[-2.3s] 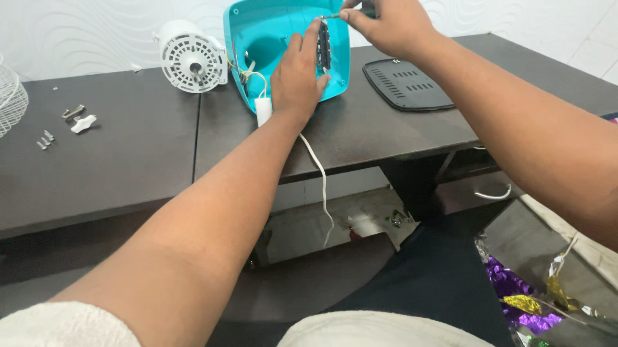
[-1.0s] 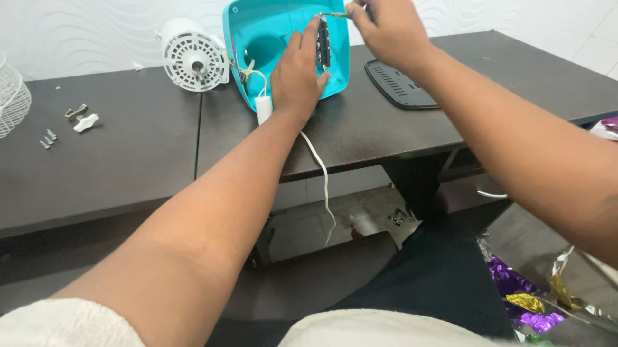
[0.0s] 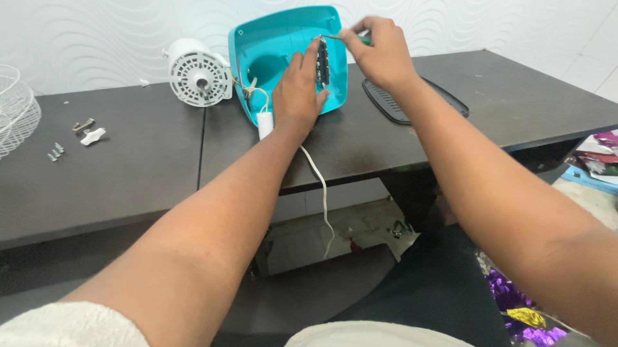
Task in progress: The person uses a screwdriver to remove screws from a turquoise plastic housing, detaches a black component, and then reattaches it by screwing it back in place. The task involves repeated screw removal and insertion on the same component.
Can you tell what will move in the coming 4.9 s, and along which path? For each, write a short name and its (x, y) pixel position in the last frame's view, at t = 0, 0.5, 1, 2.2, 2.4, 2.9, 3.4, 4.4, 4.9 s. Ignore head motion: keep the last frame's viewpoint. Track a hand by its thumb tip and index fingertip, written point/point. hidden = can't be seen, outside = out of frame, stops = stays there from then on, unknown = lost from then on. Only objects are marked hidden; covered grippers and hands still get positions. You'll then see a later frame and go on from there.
right hand: (344, 37)/(353, 36) (350, 28)/(362, 42) (347, 27)/(361, 32) (346, 34)/(359, 32) (350, 42)/(358, 31) (348, 42)/(354, 33) (343, 35)/(346, 40) (343, 35)/(344, 27) (344, 35)/(343, 29)

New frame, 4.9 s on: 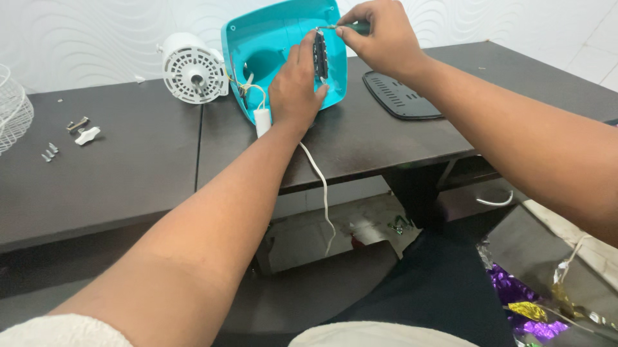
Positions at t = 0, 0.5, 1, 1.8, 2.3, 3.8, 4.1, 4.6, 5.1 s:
green-handled screwdriver: (348, 27) (346, 30) (343, 25) (335, 27) (333, 30) (330, 38) (331, 39) (417, 71) (388, 93)
right hand: (341, 32)/(340, 25) (337, 33)/(341, 26) (335, 33)/(339, 22) (335, 23)/(341, 24) (335, 27)/(337, 32) (336, 32)/(336, 40) (340, 34)/(333, 44) (407, 74)/(409, 66) (403, 68)/(399, 63)

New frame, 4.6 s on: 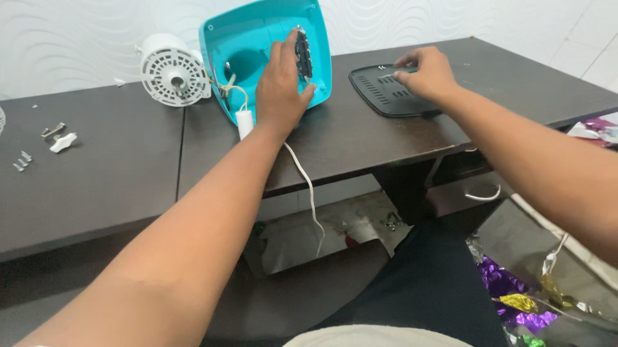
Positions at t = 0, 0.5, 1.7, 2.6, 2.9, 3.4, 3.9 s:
green-handled screwdriver: (406, 70) (378, 92) hidden hidden hidden hidden hidden
small silver screw: (381, 67) (390, 66) (319, 75) (310, 81) stops
right hand: (396, 73)/(397, 65) (392, 66)/(388, 62) (322, 78)/(321, 73) (316, 85)/(318, 80) stops

